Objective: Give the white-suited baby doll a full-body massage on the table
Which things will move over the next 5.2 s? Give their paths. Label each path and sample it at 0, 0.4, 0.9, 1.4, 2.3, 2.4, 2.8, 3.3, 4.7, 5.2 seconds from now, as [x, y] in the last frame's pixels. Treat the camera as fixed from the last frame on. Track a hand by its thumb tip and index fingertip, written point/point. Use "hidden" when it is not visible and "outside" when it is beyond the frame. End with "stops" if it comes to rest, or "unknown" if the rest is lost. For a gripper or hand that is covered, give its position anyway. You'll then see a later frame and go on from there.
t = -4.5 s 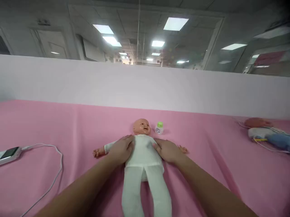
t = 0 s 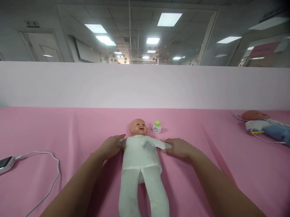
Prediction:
left hand: [122, 145]/[125, 135] [112, 145]/[110, 144] [106, 137]/[102, 136] [107, 138]/[107, 139] [105, 137]/[105, 136] [106, 137]/[105, 135] [106, 136]/[106, 139] [104, 139]/[105, 136] [105, 137]/[104, 138] [104, 139]/[104, 136]
right hand: [164, 149]/[165, 149] [178, 152]/[180, 151] [172, 136]/[173, 134] [172, 135]/[172, 136] [174, 134]/[172, 136] [174, 136]/[171, 135] [173, 139]/[174, 140] [174, 136]/[171, 136] [173, 138]/[175, 141] [175, 138]/[172, 137]

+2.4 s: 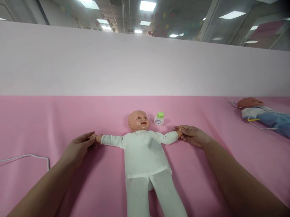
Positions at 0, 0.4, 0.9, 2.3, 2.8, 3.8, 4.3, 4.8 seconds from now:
baby doll in white suit: [145, 160] [145, 158] [143, 156] stops
left hand: [98, 137]/[97, 133] [99, 136]/[98, 138] [96, 139]/[97, 134] [97, 137]/[97, 137] [96, 139]/[96, 135] [97, 140]/[96, 135] [99, 137]/[97, 141] [100, 141]/[98, 136]
right hand: [181, 130]/[175, 128] [180, 134]/[179, 133] [180, 130]/[175, 129] [179, 133]/[181, 135] [181, 132]/[177, 131] [180, 132]/[176, 130] [180, 133]/[180, 136] [180, 133]/[176, 131]

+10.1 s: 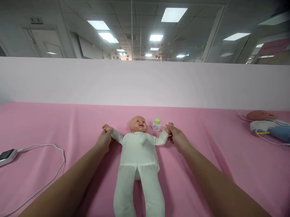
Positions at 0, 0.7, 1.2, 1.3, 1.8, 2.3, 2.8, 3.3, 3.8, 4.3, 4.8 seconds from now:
right hand: [167, 125]/[165, 131] [157, 137]/[156, 131] [154, 153]/[143, 146] [152, 148]/[146, 141] [165, 135]/[166, 132] [156, 139]/[154, 130] [153, 148]/[144, 144] [166, 132]/[166, 132] [158, 133]/[160, 127] [150, 147]/[143, 142] [162, 129]/[165, 128]

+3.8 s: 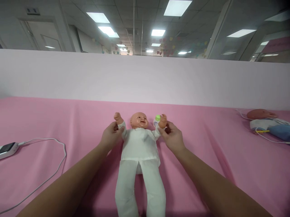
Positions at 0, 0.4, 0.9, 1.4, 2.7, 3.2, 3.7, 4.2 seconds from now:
left hand: [123, 128]/[122, 129] [131, 137]/[135, 129] [124, 129]/[122, 131] [121, 128]/[118, 132] [119, 127]/[116, 132] [129, 132]/[131, 127] [132, 137]/[136, 130] [118, 126]/[119, 127]
right hand: [159, 128]/[161, 123] [150, 143]/[144, 138] [163, 125]/[165, 125] [166, 126]/[169, 123] [166, 128]/[166, 128] [158, 131]/[161, 125] [151, 144]/[148, 139] [166, 125]/[168, 123]

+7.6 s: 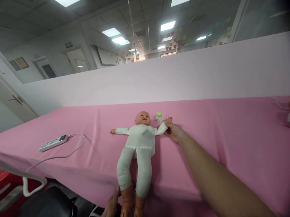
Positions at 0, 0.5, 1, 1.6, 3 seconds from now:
right hand: [165, 123]/[165, 121] [165, 124]/[164, 122] [157, 125]/[159, 119] [151, 137]/[142, 133] [150, 131]/[147, 123]

